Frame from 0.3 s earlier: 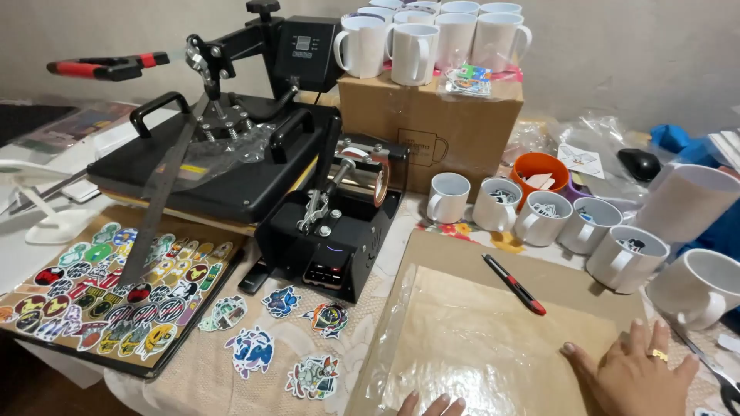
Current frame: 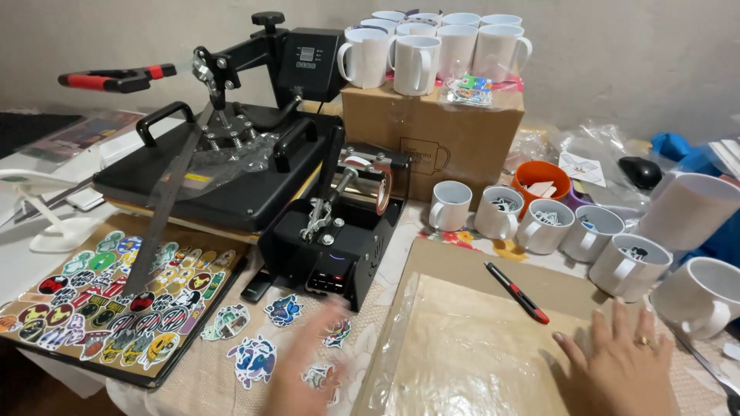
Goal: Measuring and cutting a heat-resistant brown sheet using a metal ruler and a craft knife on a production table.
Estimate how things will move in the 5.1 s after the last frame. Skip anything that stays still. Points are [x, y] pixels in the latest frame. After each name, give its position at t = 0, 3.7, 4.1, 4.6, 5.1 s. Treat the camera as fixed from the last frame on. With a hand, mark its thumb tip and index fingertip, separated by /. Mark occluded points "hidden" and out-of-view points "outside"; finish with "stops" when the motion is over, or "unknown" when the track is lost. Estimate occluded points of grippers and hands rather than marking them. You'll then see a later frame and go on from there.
metal ruler: [169, 199] outside [636, 415] [632, 410] [631, 411]
black and red craft knife: [518, 294] hidden [689, 395] [697, 378] [684, 371]
left hand: [291, 317]/[293, 277] outside/[626, 348] outside/[628, 347] outside/[626, 347] outside/[619, 337]

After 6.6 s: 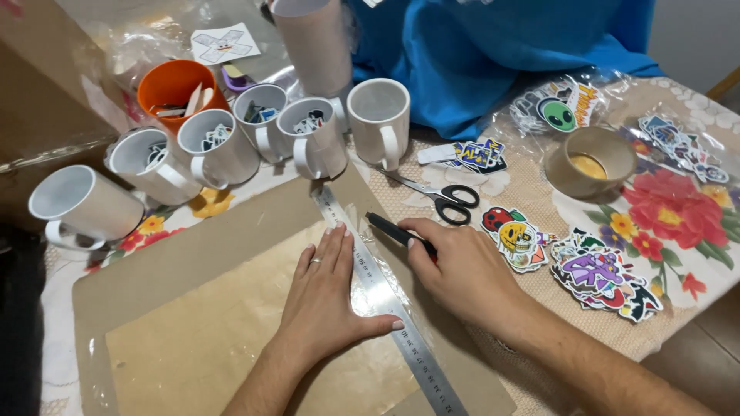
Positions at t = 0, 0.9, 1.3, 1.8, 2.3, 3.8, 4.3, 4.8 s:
metal ruler: [386, 303] [383, 299] [378, 300] [379, 301] [386, 303] [389, 305] [377, 296] [371, 287]
black and red craft knife: [409, 238] [367, 232] [360, 233] [357, 238] [377, 268] hidden [368, 199] [349, 195]
right hand: [416, 240]/[400, 226] [374, 239]/[367, 217] [366, 241]/[360, 219] [363, 243]/[363, 239] [388, 283]/[388, 279] unknown

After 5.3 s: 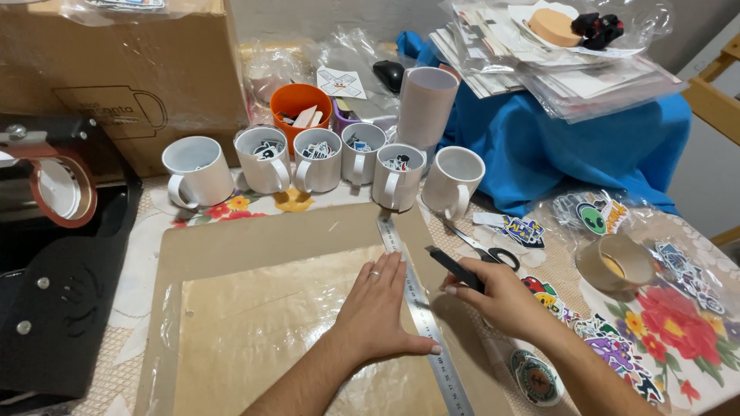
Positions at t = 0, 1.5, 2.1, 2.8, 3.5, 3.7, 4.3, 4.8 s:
metal ruler: [423, 320] [427, 333] [337, 312] [376, 350] stops
black and red craft knife: [462, 273] hidden [449, 240] [364, 355] [407, 311] stops
left hand: [441, 349]/[405, 259] [439, 345]/[408, 268] [292, 277]/[328, 276] [181, 352]/[201, 358] [274, 407]/[261, 348] outside/[288, 354] outside/[272, 362] outside

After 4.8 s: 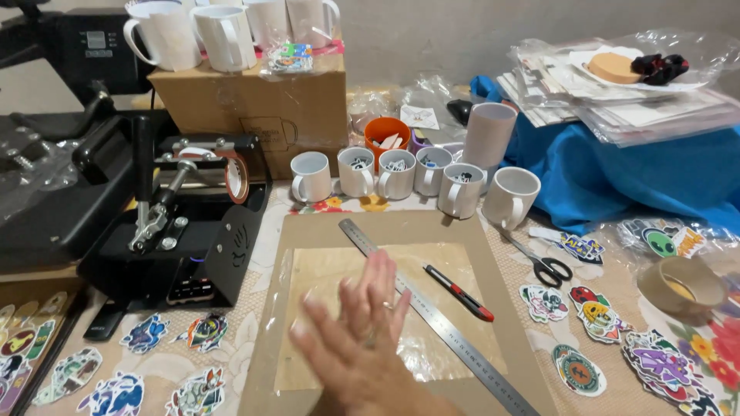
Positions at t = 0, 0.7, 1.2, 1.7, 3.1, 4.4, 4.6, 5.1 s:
metal ruler: [435, 315] [435, 315] [435, 315] [435, 315] [456, 298] [471, 219] [479, 218] [466, 239]
brown heat-resistant sheet: [387, 312] [387, 312] [387, 312] [387, 312] [377, 314] [347, 271] [347, 235] [225, 191]
left hand: outside/[297, 322] [401, 350]/[419, 371] [408, 368]/[435, 359] [364, 355]/[369, 341] [377, 387]/[370, 358] [334, 317]/[344, 305] [302, 288]/[307, 278] [194, 244]/[186, 290]
right hand: [352, 390]/[342, 272] [423, 375]/[411, 346] [670, 376]/[661, 338] [556, 311]/[549, 287] [475, 336]/[479, 316] [537, 291]/[533, 277] [518, 295]/[520, 276] [493, 318]/[488, 325]

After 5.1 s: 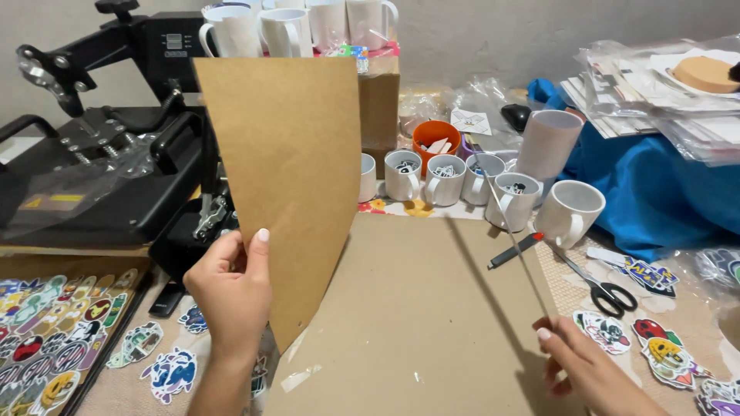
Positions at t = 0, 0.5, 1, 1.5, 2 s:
metal ruler: [517, 248] [480, 267] [477, 262] [593, 279] [606, 225]
brown heat-resistant sheet: [289, 185] [256, 204] [210, 197] [468, 310] [379, 324]
left hand: [260, 232]/[250, 273] [217, 230]/[205, 283] [150, 196]/[156, 226] [312, 332]/[311, 336] [326, 276]/[352, 281]
right hand: [540, 332]/[533, 339] [507, 335]/[500, 352] [505, 336]/[503, 356] [661, 298]/[635, 298] [627, 323]/[599, 310]

